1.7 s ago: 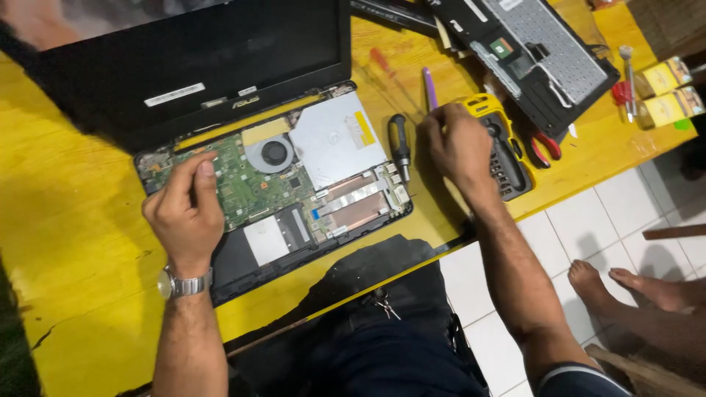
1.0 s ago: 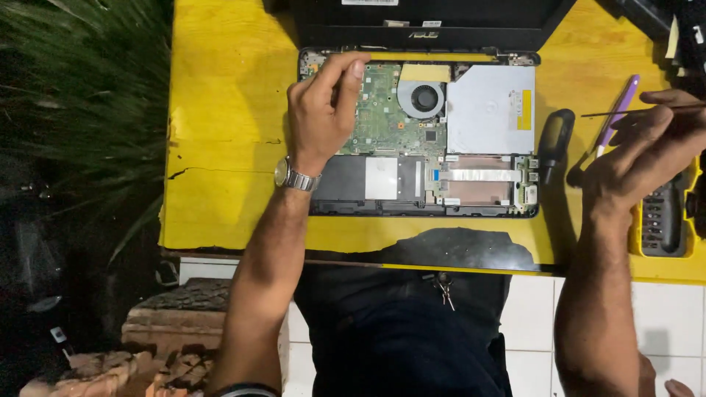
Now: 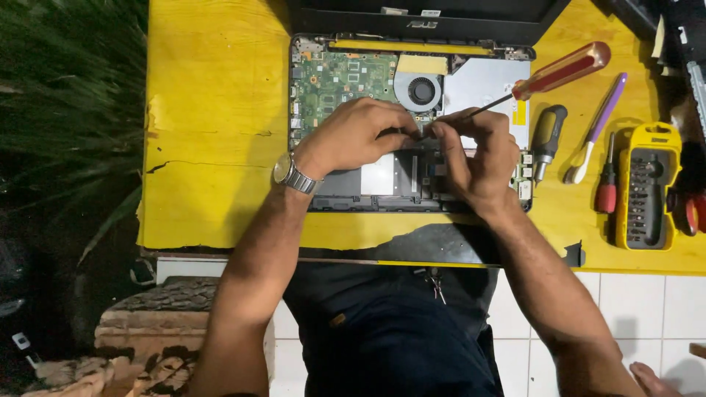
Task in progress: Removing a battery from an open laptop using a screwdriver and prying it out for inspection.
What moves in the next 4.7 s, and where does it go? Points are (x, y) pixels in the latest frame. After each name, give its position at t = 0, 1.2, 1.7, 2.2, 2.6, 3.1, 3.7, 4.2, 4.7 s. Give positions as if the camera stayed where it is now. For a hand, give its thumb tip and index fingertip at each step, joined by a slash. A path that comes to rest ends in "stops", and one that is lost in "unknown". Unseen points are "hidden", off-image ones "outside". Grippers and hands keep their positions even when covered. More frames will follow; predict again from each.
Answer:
long red-handled screwdriver: (510, 97) (435, 118) (458, 95) (458, 95) (455, 90) (522, 59) (512, 52) (530, 55) (514, 53)
left hand: (409, 139)/(417, 139) (419, 146)/(410, 144) (420, 150)/(417, 149) (418, 150)/(415, 145) (416, 149)/(413, 140) (396, 139)/(405, 129) (405, 140)/(405, 144) (396, 129)/(399, 137) (402, 130)/(400, 137)
right hand: (445, 126)/(461, 122) (417, 139)/(410, 139) (426, 129)/(429, 106) (420, 132)/(422, 101) (417, 131)/(417, 112) (451, 112)/(455, 82) (454, 110)/(462, 78) (467, 108)/(476, 80) (457, 107)/(463, 83)

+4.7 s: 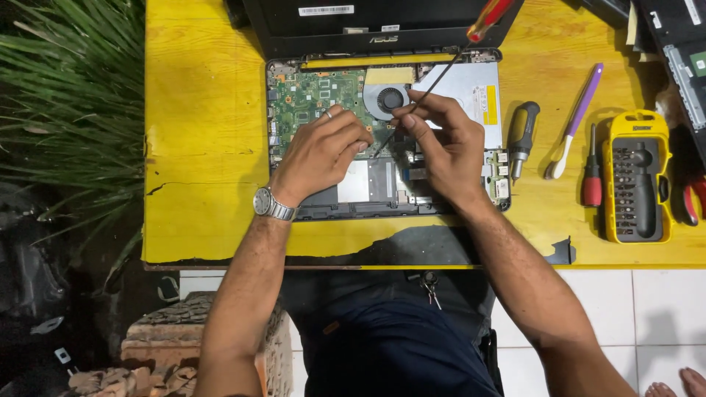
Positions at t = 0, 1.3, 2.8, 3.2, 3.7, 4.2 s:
long red-handled screwdriver: (453, 61) (490, 52) (474, 22) (466, 22) (472, 25) (488, 16)
left hand: (366, 140)/(365, 147) (381, 146)/(381, 144) (551, 98)/(551, 93) (542, 94)/(541, 97) (556, 99)/(546, 98) (437, 120)/(429, 118)
right hand: (409, 115)/(411, 92) (427, 108)/(432, 82) (440, 107)/(452, 87) (422, 95)/(433, 73) (420, 86)/(431, 68) (434, 98)/(444, 72)

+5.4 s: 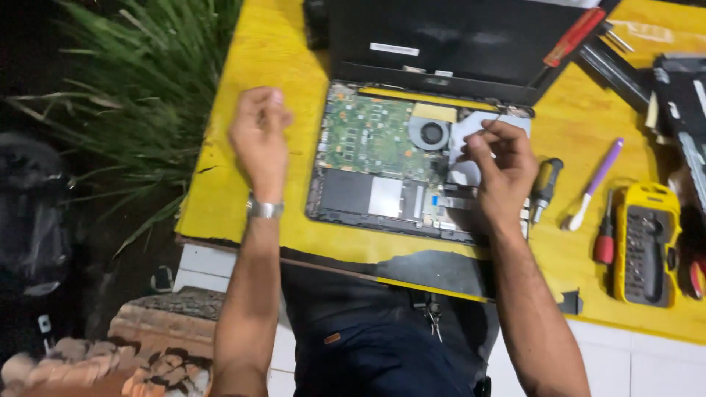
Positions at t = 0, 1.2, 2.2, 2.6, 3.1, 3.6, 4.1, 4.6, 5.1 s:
long red-handled screwdriver: (536, 78) (577, 189) (565, 191) stops
left hand: (272, 96)/(273, 93) (384, 123)/(396, 122) (378, 164)/(385, 172) (388, 175)/(400, 180) (392, 172)/(412, 181) (396, 171)/(408, 182) (396, 166)/(412, 180) (398, 162)/(415, 177) (398, 153)/(413, 169)
right hand: (474, 137)/(487, 123) (558, 228)/(565, 224) (421, 209)/(427, 195) (436, 202)/(429, 189) (442, 195)/(437, 183) (425, 198)/(426, 187) (420, 198)/(411, 190) (554, 194)/(565, 194) (546, 187)/(556, 190)

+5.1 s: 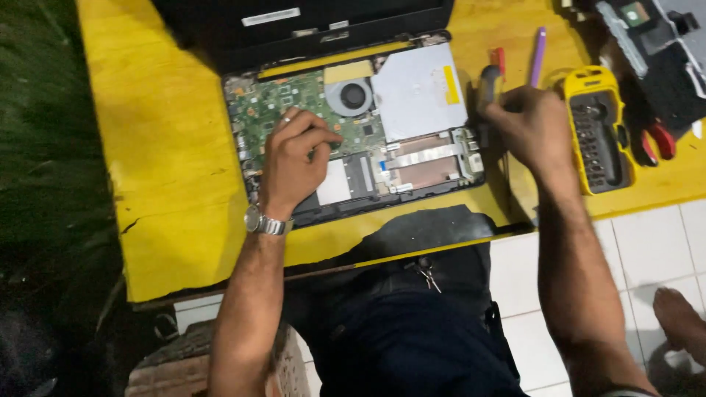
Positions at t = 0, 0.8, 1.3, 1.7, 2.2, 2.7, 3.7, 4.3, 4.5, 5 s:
black and yellow ratchet screwdriver: (488, 97) (341, 112) (335, 142) (331, 112) (336, 106) (336, 105) (501, 123) (490, 124) (483, 125) (483, 125)
flat black and silver laptop battery: (325, 184) (325, 184) (325, 184) (325, 184) (325, 184) (325, 184) (325, 184) (325, 184) (325, 184) (349, 94)
left hand: (318, 133)/(340, 144) (298, 156)/(320, 162) (291, 155)/(306, 166) (291, 156)/(309, 163) (298, 167)/(310, 162) (307, 160)/(315, 162) (316, 172)/(315, 161) (319, 165)/(317, 157) (316, 162)/(313, 155) (289, 78)/(263, 43)
right hand: (482, 109)/(494, 107) (334, 128)/(343, 109) (333, 161)/(341, 133) (323, 131)/(338, 111) (327, 121)/(342, 110) (327, 118)/(342, 109) (488, 127)/(509, 129) (475, 130)/(490, 123) (376, 185)/(385, 151) (388, 98)/(394, 100)

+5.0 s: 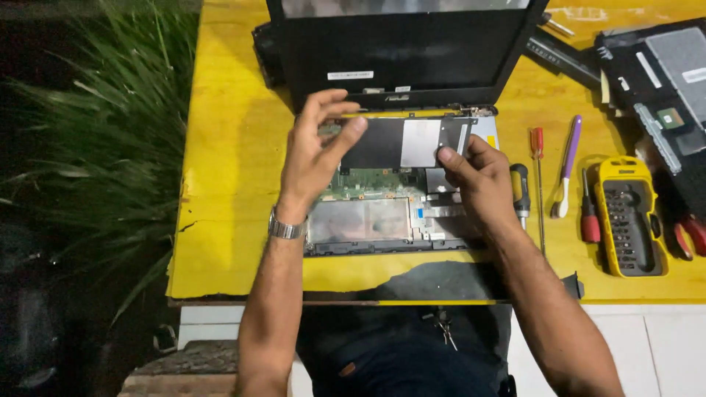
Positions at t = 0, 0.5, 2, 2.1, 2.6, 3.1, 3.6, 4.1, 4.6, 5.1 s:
flat black and silver laptop battery: (404, 143) (415, 126) (413, 128) (414, 132) (409, 147) (408, 145) (405, 144) (408, 149) (414, 149) (406, 147)
left hand: (364, 123)/(346, 94) (388, 135)/(381, 122) (372, 141)/(361, 110) (381, 148)/(368, 116) (389, 152)/(381, 125) (386, 148)/(381, 123) (381, 147)/(377, 122) (382, 148)/(382, 123) (384, 153)/(384, 130) (374, 143)/(370, 117)
right hand: (439, 151)/(444, 154) (434, 129)/(450, 133) (447, 144)/(471, 90) (453, 144)/(471, 91) (458, 139)/(461, 103) (460, 138)/(460, 101) (459, 135)/(457, 104) (455, 138)/(457, 125) (465, 140)/(455, 131) (457, 145)/(438, 129)

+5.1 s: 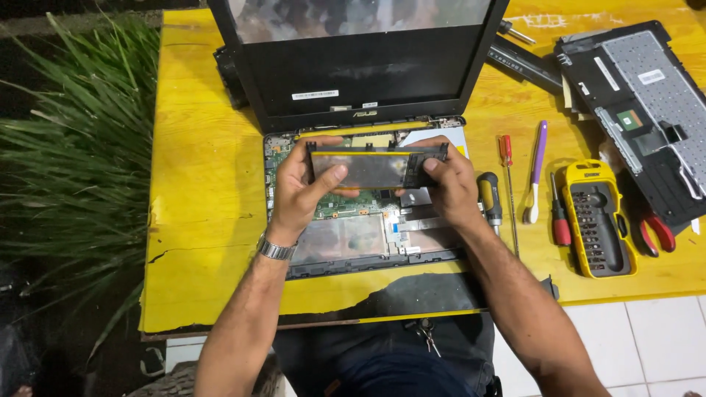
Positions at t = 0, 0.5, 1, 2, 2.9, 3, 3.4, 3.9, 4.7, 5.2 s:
flat black and silver laptop battery: (376, 168) (376, 159) (369, 153) (378, 154) (376, 146) (375, 144) (380, 145) (376, 147) (374, 142) (376, 153)
left hand: (341, 169)/(337, 142) (337, 165)/(332, 142) (330, 159)/(329, 136) (339, 169)/(341, 152) (319, 161)/(330, 127) (318, 160)/(330, 125) (316, 162)/(331, 130) (319, 154)/(318, 121) (326, 161)/(290, 104) (339, 165)/(337, 143)
right hand: (425, 165)/(407, 148) (423, 164)/(413, 148) (423, 164)/(405, 142) (417, 156)/(412, 144) (424, 150)/(410, 141) (418, 152)/(409, 142) (417, 146)/(414, 144) (422, 163)/(416, 140) (401, 165)/(442, 106) (409, 155)/(450, 101)

